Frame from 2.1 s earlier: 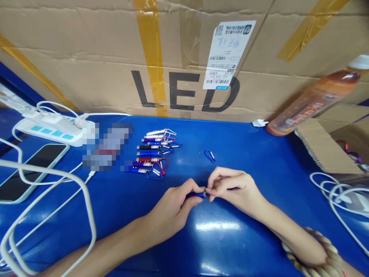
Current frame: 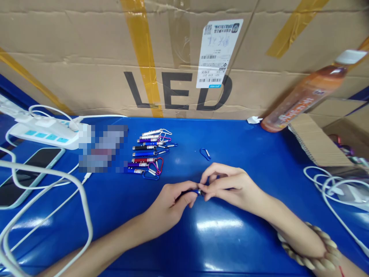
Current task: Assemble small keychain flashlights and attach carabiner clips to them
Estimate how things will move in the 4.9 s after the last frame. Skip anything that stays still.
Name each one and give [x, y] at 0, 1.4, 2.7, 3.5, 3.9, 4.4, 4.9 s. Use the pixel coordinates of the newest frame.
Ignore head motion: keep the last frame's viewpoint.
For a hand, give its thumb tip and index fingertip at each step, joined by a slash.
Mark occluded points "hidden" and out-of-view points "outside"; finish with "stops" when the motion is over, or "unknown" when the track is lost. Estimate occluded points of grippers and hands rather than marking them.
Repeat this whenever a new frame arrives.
left hand: [196, 191]/[200, 203] [195, 191]/[199, 194] [190, 192]/[197, 203] [192, 197]/[199, 202] [190, 192]/[196, 194] [189, 191]/[191, 197] [192, 189]/[201, 188]
right hand: [205, 193]/[203, 200] [199, 195]/[208, 199] [198, 195]/[199, 204] [195, 195]/[202, 206] [193, 190]/[203, 201] stops

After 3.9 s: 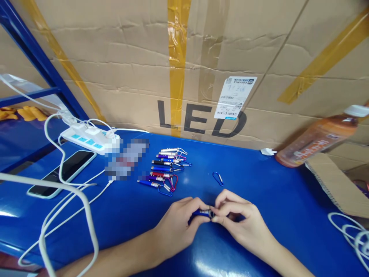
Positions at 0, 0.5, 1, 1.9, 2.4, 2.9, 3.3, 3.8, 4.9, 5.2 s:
blue keychain flashlight body: [203, 213] [206, 213] [206, 213] [206, 208] [208, 214] [208, 213] [206, 209] [206, 207] [180, 226] [152, 227]
small metal flashlight end cap: [212, 215] [213, 214] [214, 212] [215, 209] [214, 214] hidden hidden hidden [184, 227] [151, 229]
left hand: [205, 214]/[210, 217] [203, 213]/[205, 219] [209, 211]/[216, 211] [204, 209]/[213, 210] [205, 213]/[208, 221] [208, 211]/[208, 219] [208, 210]/[217, 205] [206, 206]/[212, 205] [175, 232]/[184, 229] [151, 233]/[160, 232]
right hand: [210, 212]/[218, 225] [210, 211]/[217, 224] [207, 212]/[221, 225] [213, 207]/[215, 217] [210, 212]/[217, 223] [209, 210]/[225, 223] [208, 213]/[223, 221] [211, 207]/[219, 213] [180, 233]/[187, 238] [148, 230]/[157, 239]

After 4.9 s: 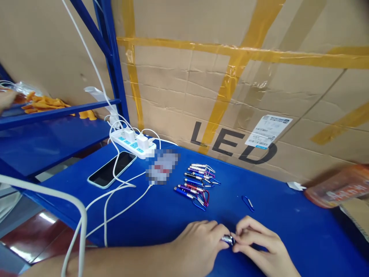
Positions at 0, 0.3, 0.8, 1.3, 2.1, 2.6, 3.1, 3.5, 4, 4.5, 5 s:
blue keychain flashlight body: [227, 239] [204, 234] [196, 198] [203, 211] [220, 199] [212, 194] [210, 198] [208, 203] [208, 202] [210, 200] [210, 198]
small metal flashlight end cap: [233, 241] [208, 234] [209, 223] [209, 213] [216, 203] [220, 197] [217, 201] hidden hidden hidden [216, 200]
left hand: [222, 245]/[229, 245] [201, 240]/[207, 241] [195, 200]/[204, 202] [201, 210]/[206, 218] [219, 200]/[229, 195] [214, 197]/[217, 206] [207, 199]/[213, 202] [203, 201]/[203, 206] [208, 201]/[207, 205] [210, 199]/[216, 202] [208, 199]/[215, 203]
right hand: [233, 245]/[235, 253] [210, 234]/[212, 246] [203, 201]/[202, 208] [211, 213]/[213, 224] [225, 195]/[232, 212] [220, 199]/[220, 194] [216, 201]/[217, 208] [210, 203]/[216, 213] [213, 201]/[220, 213] [211, 200]/[219, 211] [215, 202]/[218, 208]

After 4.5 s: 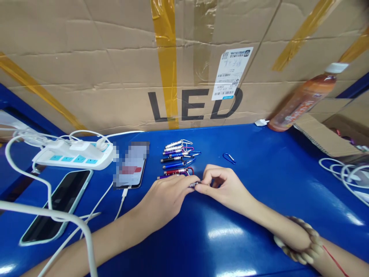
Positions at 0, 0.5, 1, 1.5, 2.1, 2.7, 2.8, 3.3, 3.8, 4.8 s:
blue keychain flashlight body: [193, 185] [191, 183] [197, 196] [195, 193] [192, 186] [195, 194] [195, 195] [192, 195] [193, 196] [192, 189]
small metal flashlight end cap: hidden [198, 183] [204, 197] [201, 192] [200, 186] hidden hidden hidden hidden hidden
left hand: [192, 184]/[199, 182] [190, 185]/[199, 185] [190, 196]/[198, 202] [192, 190]/[196, 197] [191, 186]/[197, 185] [190, 194]/[201, 185] [189, 195]/[200, 187] [196, 195]/[202, 204] [192, 197]/[195, 203] [191, 189]/[199, 186]
right hand: [194, 185]/[206, 190] [197, 187]/[203, 190] [202, 197]/[206, 206] [197, 196]/[213, 202] [196, 192]/[207, 194] [193, 196]/[205, 199] [193, 195]/[206, 201] [205, 197]/[202, 200] [198, 201]/[208, 203] [195, 191]/[204, 193]

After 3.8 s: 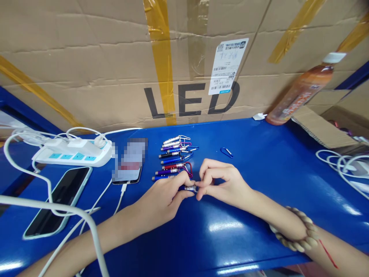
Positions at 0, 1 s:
left hand: [188, 189]/[191, 195] [187, 181]/[195, 179]
right hand: [193, 193]/[203, 194] [190, 183]/[200, 185]

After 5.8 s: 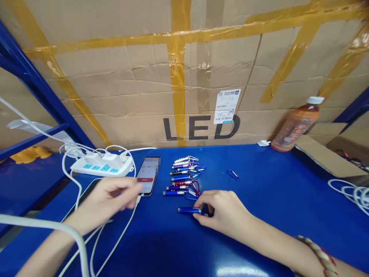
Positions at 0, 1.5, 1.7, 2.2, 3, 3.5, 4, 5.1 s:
blue keychain flashlight body: [189, 210] [186, 182] [189, 197] [191, 206] [189, 196] [183, 190] [193, 199] [199, 194]
left hand: [131, 182]/[129, 203] [188, 193]/[192, 191] [193, 205]/[191, 210] [193, 212]/[192, 219] [193, 202]/[189, 208] [188, 193]/[190, 198] [196, 204]/[198, 208] [199, 197]/[212, 191]
right hand: [199, 216]/[197, 216] [205, 219]/[203, 219] [198, 195]/[197, 195] [198, 208]/[197, 211] [210, 199]/[208, 201] [202, 188]/[201, 188] [200, 195]/[199, 188] [204, 202]/[207, 190]

